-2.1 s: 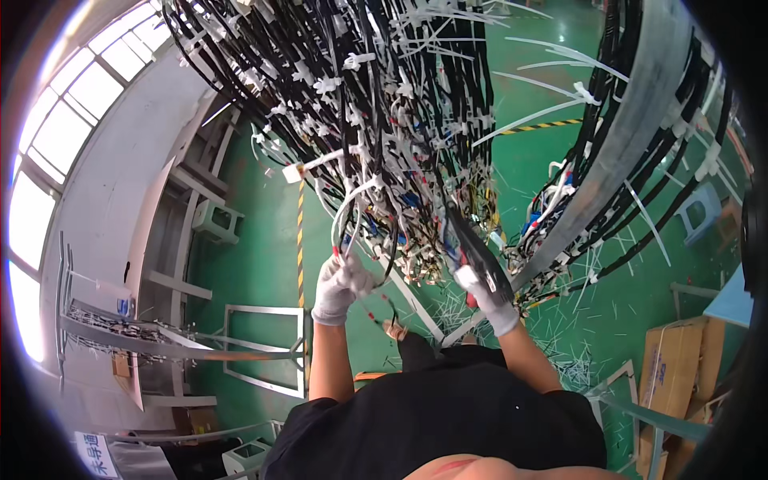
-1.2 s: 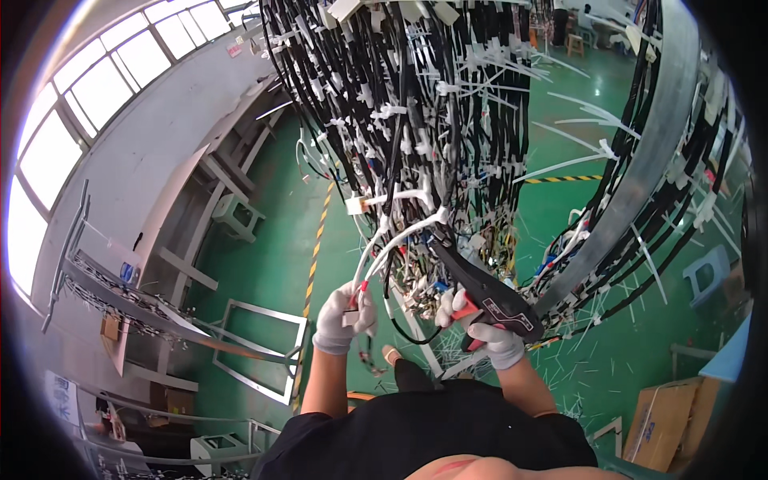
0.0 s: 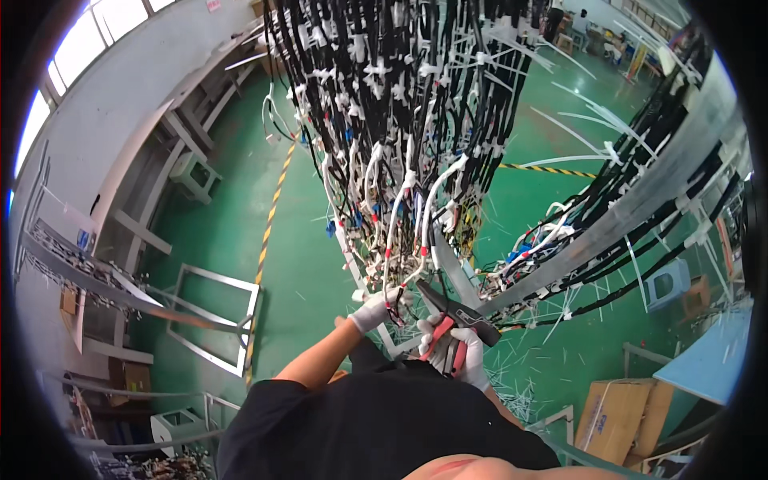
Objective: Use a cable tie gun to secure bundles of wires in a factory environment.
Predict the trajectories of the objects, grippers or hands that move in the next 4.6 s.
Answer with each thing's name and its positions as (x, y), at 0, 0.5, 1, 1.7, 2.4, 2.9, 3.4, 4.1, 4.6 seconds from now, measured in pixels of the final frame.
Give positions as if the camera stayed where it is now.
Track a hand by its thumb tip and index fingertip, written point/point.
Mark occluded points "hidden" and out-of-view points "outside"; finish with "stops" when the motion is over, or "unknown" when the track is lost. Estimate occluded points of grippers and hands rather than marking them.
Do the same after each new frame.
black and red cable tie gun: (457, 318) (482, 317) (491, 324) (480, 313) (487, 318) (491, 328) (472, 341) (379, 304) (379, 325)
black wire harness with white branches: (461, 163) (467, 166) (467, 166) (467, 166) (467, 166) (467, 166) (476, 150) hidden hidden
left hand: (402, 287)/(408, 294) (390, 332)/(385, 334) (458, 69)/(452, 66) (389, 6)/(407, 37) (339, 282)/(336, 281) (334, 212)/(341, 198) (452, 272)/(459, 239) (336, 232)/(331, 213) (383, 292)/(405, 273)
right hand: (454, 330)/(431, 320) (484, 328)/(465, 316) (487, 342)/(471, 326) (477, 331)/(460, 317) (464, 330)/(462, 307) (465, 339)/(466, 323) (443, 361)/(440, 335) (349, 312)/(357, 281) (335, 327)/(348, 305)

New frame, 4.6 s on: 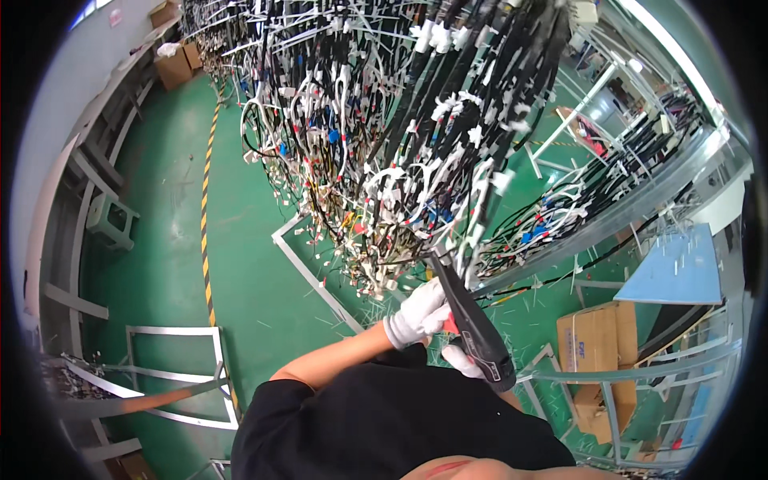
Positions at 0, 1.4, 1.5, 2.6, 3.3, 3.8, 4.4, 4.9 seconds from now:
black and red cable tie gun: (475, 326) (449, 281) (451, 277) (449, 318) (436, 327) (442, 328) (433, 329) (482, 295)
black wire harness with white ties: hidden hidden hidden (410, 183) (424, 185) (425, 185) (458, 193) hidden
left hand: (446, 298)/(454, 274) (375, 205)/(367, 161) (376, 204)/(372, 162) (359, 262)/(373, 249) (368, 275)/(378, 261) (371, 273)/(380, 256) (420, 292)/(411, 296) (433, 202)/(420, 166)
right hand: (433, 347)/(429, 322) (425, 288)/(434, 260) (424, 285)/(433, 257) (431, 326)/(426, 301) (433, 328)/(425, 302) (414, 344)/(416, 340) (435, 323)/(441, 312) (451, 299)/(461, 279)

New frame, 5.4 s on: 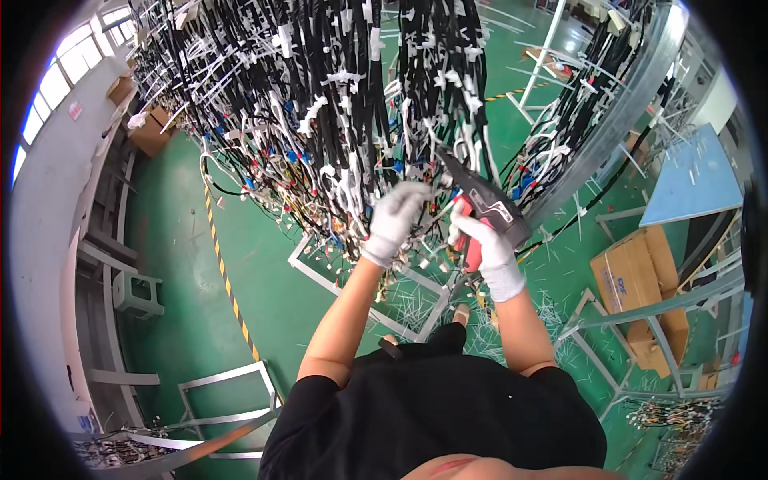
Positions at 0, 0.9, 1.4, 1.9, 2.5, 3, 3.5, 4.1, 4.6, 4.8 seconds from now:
black and red cable tie gun: (485, 206) (502, 222) (517, 205) (483, 205) (476, 214) (495, 225) (484, 290) (449, 308) (458, 300) (470, 284)
black wire harness with white ties: hidden hidden hidden hidden hidden (413, 155) (442, 153) (425, 157) (419, 155) (419, 154)
left hand: (419, 204)/(424, 190) (476, 203)/(474, 182) (386, 225)/(378, 203) (404, 161)/(390, 143) (418, 174)/(410, 152) (402, 235)/(426, 244) (392, 248)/(401, 228) (383, 250)/(377, 221) (381, 245)/(373, 218) (397, 262)/(394, 260)
right hand: (456, 221)/(452, 208) (497, 244)/(477, 232) (490, 207)/(489, 200) (457, 215)/(457, 207) (451, 229)/(452, 208) (467, 240)/(470, 220) (461, 314)/(454, 274) (445, 312)/(432, 279) (444, 305)/(443, 295) (445, 307)/(441, 298)

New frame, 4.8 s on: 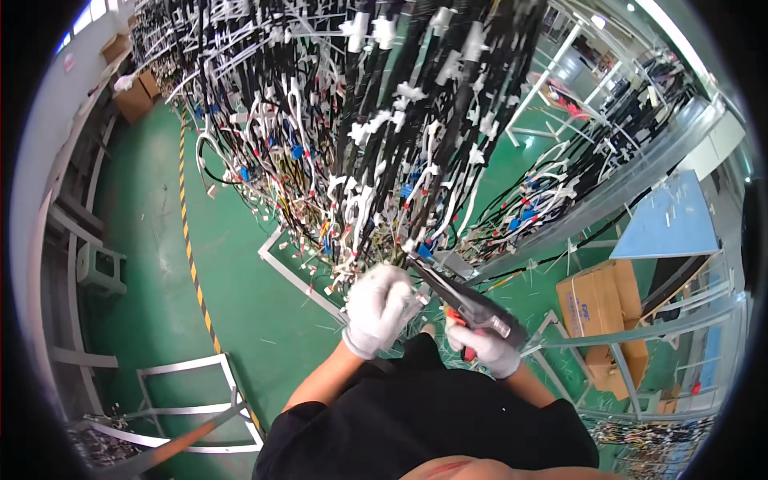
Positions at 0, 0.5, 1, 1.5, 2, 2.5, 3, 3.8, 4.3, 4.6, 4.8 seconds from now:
black and red cable tie gun: (473, 307) (447, 304) (518, 271) (520, 283) (525, 277) (554, 216) (579, 212) (569, 201) (591, 180) (552, 199) (567, 192)
black wire harness with white ties: hidden hidden hidden hidden (487, 100) (480, 91) (481, 88) (470, 86) (472, 84) (487, 88) (491, 88)
left hand: (406, 280)/(402, 277) (428, 264)/(426, 287) (508, 183)/(490, 131) (464, 84)/(426, 48) (496, 109)/(493, 105) (483, 122)/(486, 113) (487, 122)/(489, 113) (471, 114)/(463, 87) (473, 114)/(466, 85) (517, 133)/(481, 91) (501, 118)/(482, 92)
right hand: (447, 327)/(444, 318) (453, 302)/(451, 285) (494, 279)/(501, 262) (505, 286)/(510, 263) (508, 286)/(508, 265) (526, 243)/(523, 201) (561, 239)/(545, 203) (556, 212)/(557, 182) (564, 215)/(554, 168) (559, 201)/(558, 161) (554, 201)/(546, 170)

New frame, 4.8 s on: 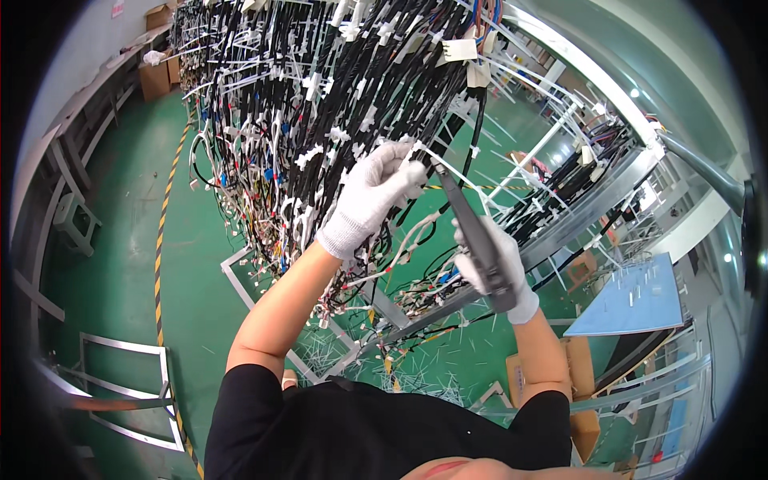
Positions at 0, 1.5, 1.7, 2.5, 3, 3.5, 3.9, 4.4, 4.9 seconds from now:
black and red cable tie gun: (479, 242) (429, 299) (449, 305) (436, 294) (457, 290) (453, 300) (458, 321) (402, 345) (343, 342)
left hand: (417, 170)/(413, 150) (419, 279)/(408, 274) (397, 328)/(396, 313) (375, 321)/(382, 303) (301, 273)/(303, 251) (396, 247)/(385, 216) (399, 292)/(391, 258) (337, 302)/(340, 290) (299, 258)/(286, 218)
right hand: (465, 249)/(461, 221) (440, 297)/(442, 283) (440, 300)/(444, 293) (409, 306)/(408, 292) (437, 296)/(432, 286) (431, 308)/(428, 295) (438, 340)/(437, 326) (396, 345)/(398, 334) (311, 362)/(314, 329)

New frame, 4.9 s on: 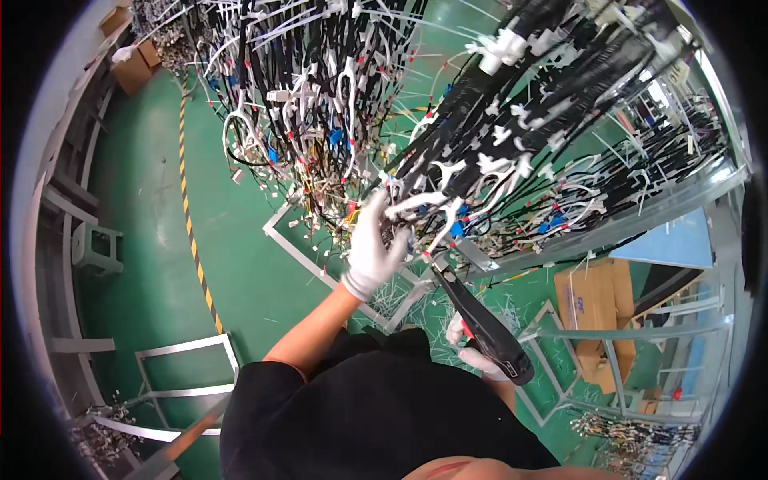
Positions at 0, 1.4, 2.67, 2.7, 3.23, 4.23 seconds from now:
black and red cable tie gun: (487, 329) (459, 313) (407, 321) (408, 321) (437, 327) (459, 286)
black wire harness with white ties: hidden (396, 129) (422, 173) (422, 174) (429, 147) hidden
left hand: (402, 232)/(381, 190) (333, 226)/(320, 223) (329, 251)/(337, 263) (328, 251)/(336, 264) (340, 231)/(352, 234) (391, 217)/(382, 189)
right hand: (454, 354)/(454, 321) (425, 328)/(429, 302) (400, 325)/(393, 302) (399, 325)/(395, 307) (408, 349)/(409, 346) (423, 299)/(429, 278)

